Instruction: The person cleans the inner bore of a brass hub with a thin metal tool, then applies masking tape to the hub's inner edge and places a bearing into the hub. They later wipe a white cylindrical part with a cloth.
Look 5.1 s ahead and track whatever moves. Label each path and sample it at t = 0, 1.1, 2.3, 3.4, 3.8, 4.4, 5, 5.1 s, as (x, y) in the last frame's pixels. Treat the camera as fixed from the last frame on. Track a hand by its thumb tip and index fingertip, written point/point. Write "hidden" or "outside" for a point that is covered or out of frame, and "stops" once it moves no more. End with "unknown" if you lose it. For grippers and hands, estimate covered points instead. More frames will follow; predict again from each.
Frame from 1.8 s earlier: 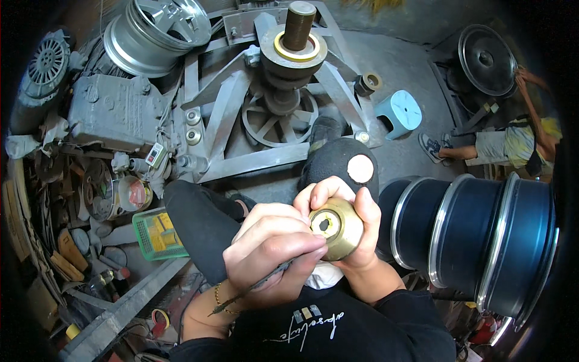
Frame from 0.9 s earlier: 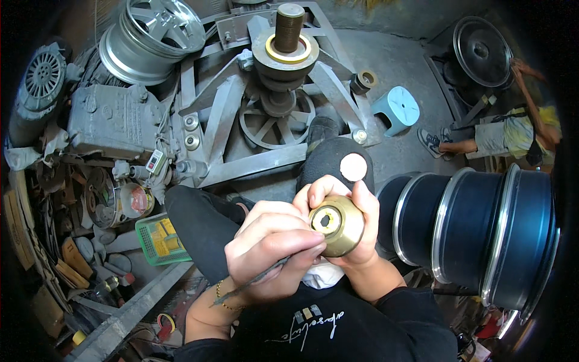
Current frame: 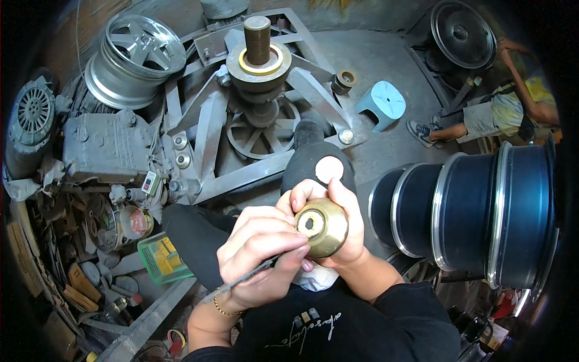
left hand: (310, 246)/(304, 237) (310, 249)/(309, 240) (307, 246)/(304, 236) (309, 251)/(303, 239) (304, 251)/(291, 244) (306, 256)/(292, 248) (303, 246)/(297, 240) (304, 246)/(300, 243)
right hand: (338, 177)/(298, 207) (341, 173)/(304, 210) (330, 171)/(298, 203) (330, 174)/(303, 201) (343, 177)/(308, 198) (353, 192)/(304, 202) (351, 200)/(303, 213) (350, 198)/(304, 212)

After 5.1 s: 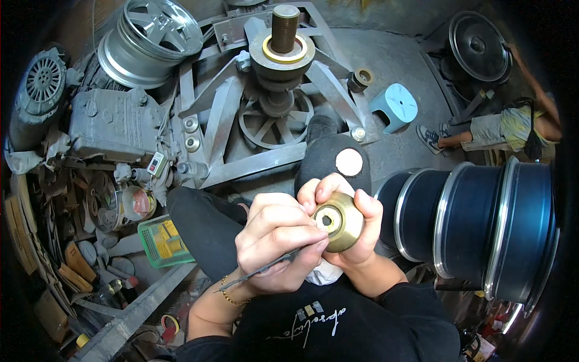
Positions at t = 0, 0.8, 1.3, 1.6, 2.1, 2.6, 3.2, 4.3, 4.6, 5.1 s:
thin metal blade: (267, 267) (263, 259) (260, 252) (251, 239) (261, 244) (261, 247) (249, 251) (248, 247) (248, 244) (258, 258)
left hand: (321, 236)/(320, 232) (317, 232)/(315, 227) (315, 229)/(312, 220) (315, 233)/(310, 226) (317, 223)/(318, 215) (320, 225)/(316, 219) (310, 232)/(303, 226) (308, 231)/(301, 225) (310, 227)/(303, 222) (315, 234)/(308, 230)
right hand: (369, 192)/(323, 202) (366, 182)/(323, 196) (364, 177)/(321, 192) (365, 174)/(322, 191) (366, 171)/(327, 193) (365, 176)/(325, 193) (356, 167)/(326, 173) (358, 201)/(322, 198) (359, 202)/(322, 196) (365, 204)/(325, 198)

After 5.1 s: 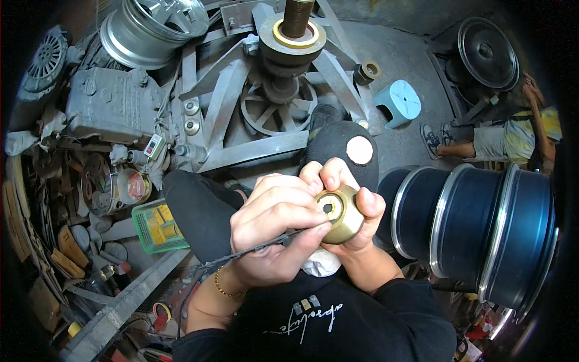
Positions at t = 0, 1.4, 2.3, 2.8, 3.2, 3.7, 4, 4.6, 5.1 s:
brass hub: (338, 214) (340, 212) (339, 208) (331, 210) (323, 206) (324, 207) (328, 212) stops
thin metal blade: (261, 247) (263, 244) (253, 233) (253, 250) (236, 224) (249, 240) (253, 249) (250, 243) (252, 241)
left hand: (322, 223)/(316, 219) (323, 217)/(320, 212) (322, 212)/(318, 205) (323, 225)/(310, 215) (305, 214)/(296, 206) (312, 214)/(304, 208) (313, 223)/(308, 216) stops
right hand: (376, 194)/(334, 185) (378, 188)/(335, 183) (371, 170)/(333, 179) (365, 160)/(325, 175) (364, 191)/(315, 174) (358, 196)/(316, 178) (365, 201)/(320, 184) (371, 199)/(321, 183) (370, 202)/(320, 185)

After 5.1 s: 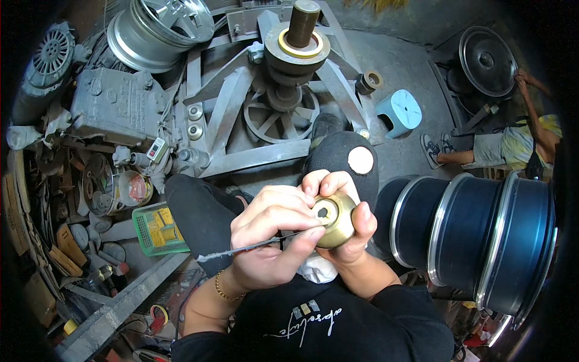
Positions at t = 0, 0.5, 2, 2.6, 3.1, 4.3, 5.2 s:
brass hub: (333, 220) (330, 221) (338, 223) (344, 220) (348, 218) (350, 227) (350, 231)
thin metal blade: (255, 245) (251, 243) (259, 241) (262, 237) (254, 223) (269, 254) (212, 257)
left hand: (317, 230)/(314, 222) (315, 228)/(312, 222) (320, 228)/(317, 222) (323, 228)/(320, 220) (324, 238)/(319, 225) (334, 256)/(334, 242) (294, 257)/(299, 239)
right hand: (370, 210)/(322, 193) (382, 203)/(330, 195) (374, 196)/(339, 201) (369, 173)/(338, 190) (366, 167)/(341, 187) (354, 174)/(335, 199) (377, 192)/(340, 211)

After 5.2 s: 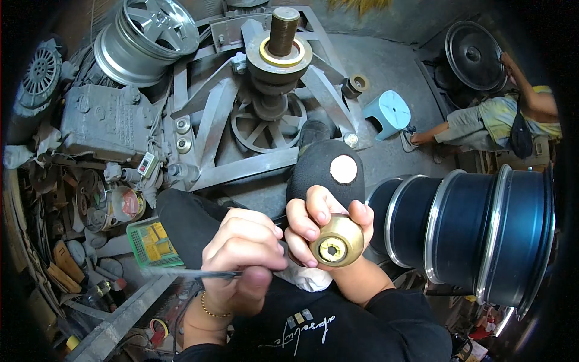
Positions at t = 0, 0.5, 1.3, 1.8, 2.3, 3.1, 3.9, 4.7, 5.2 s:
brass hub: (337, 242) (328, 236) (325, 178) (321, 168) (330, 170) stops
thin metal blade: (199, 273) (325, 308) (306, 197) (305, 184) (209, 194) (441, 202) (291, 48) (294, 52) (302, 10)
yellow masking tape roll: (282, 51) (282, 51) (282, 51) (282, 51) (282, 51) (282, 51) (278, 39) (282, 47) (287, 2)
left hand: (278, 272)/(284, 252) (306, 266)/(314, 238) (315, 211)/(301, 157) (314, 200)/(298, 153) (251, 193)/(252, 168) (168, 212)/(174, 202) (190, 209)/(198, 208) (220, 164)/(232, 164) (233, 138)/(236, 127)
right hand: (363, 200)/(326, 221) (356, 209)/(319, 208) (320, 224)/(344, 165) (319, 200)/(334, 147) (410, 230)/(417, 161) (424, 184)/(425, 160) (297, 59)/(291, 50) (297, 61)/(292, 54) (301, 34)/(299, 25)

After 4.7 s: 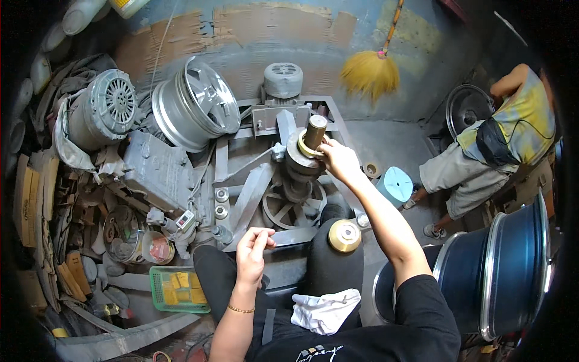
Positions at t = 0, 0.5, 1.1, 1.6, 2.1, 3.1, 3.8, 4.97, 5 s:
thin metal blade: (322, 152) (331, 129) (311, 109) (304, 118) (302, 133) stops
yellow masking tape roll: (312, 144) (319, 114) (273, 205) (286, 213) (275, 220) (276, 228) (276, 233) (278, 241) (277, 241)
left hand: (263, 230)/(271, 231) (278, 212)/(280, 205) (258, 205)/(268, 200) (284, 223)/(291, 222) (249, 213)/(264, 207) (301, 255)/(290, 246) (306, 261)/(298, 250) (308, 267)/(300, 258) (307, 267)/(299, 259)
right hand: (322, 155)/(319, 150) (327, 137)/(326, 130) (312, 117)/(316, 105) (303, 130)/(309, 106) (315, 154)/(302, 133) (309, 255)/(298, 224) (312, 258)/(308, 236) (318, 257)/(308, 240) (317, 256)/(308, 240)

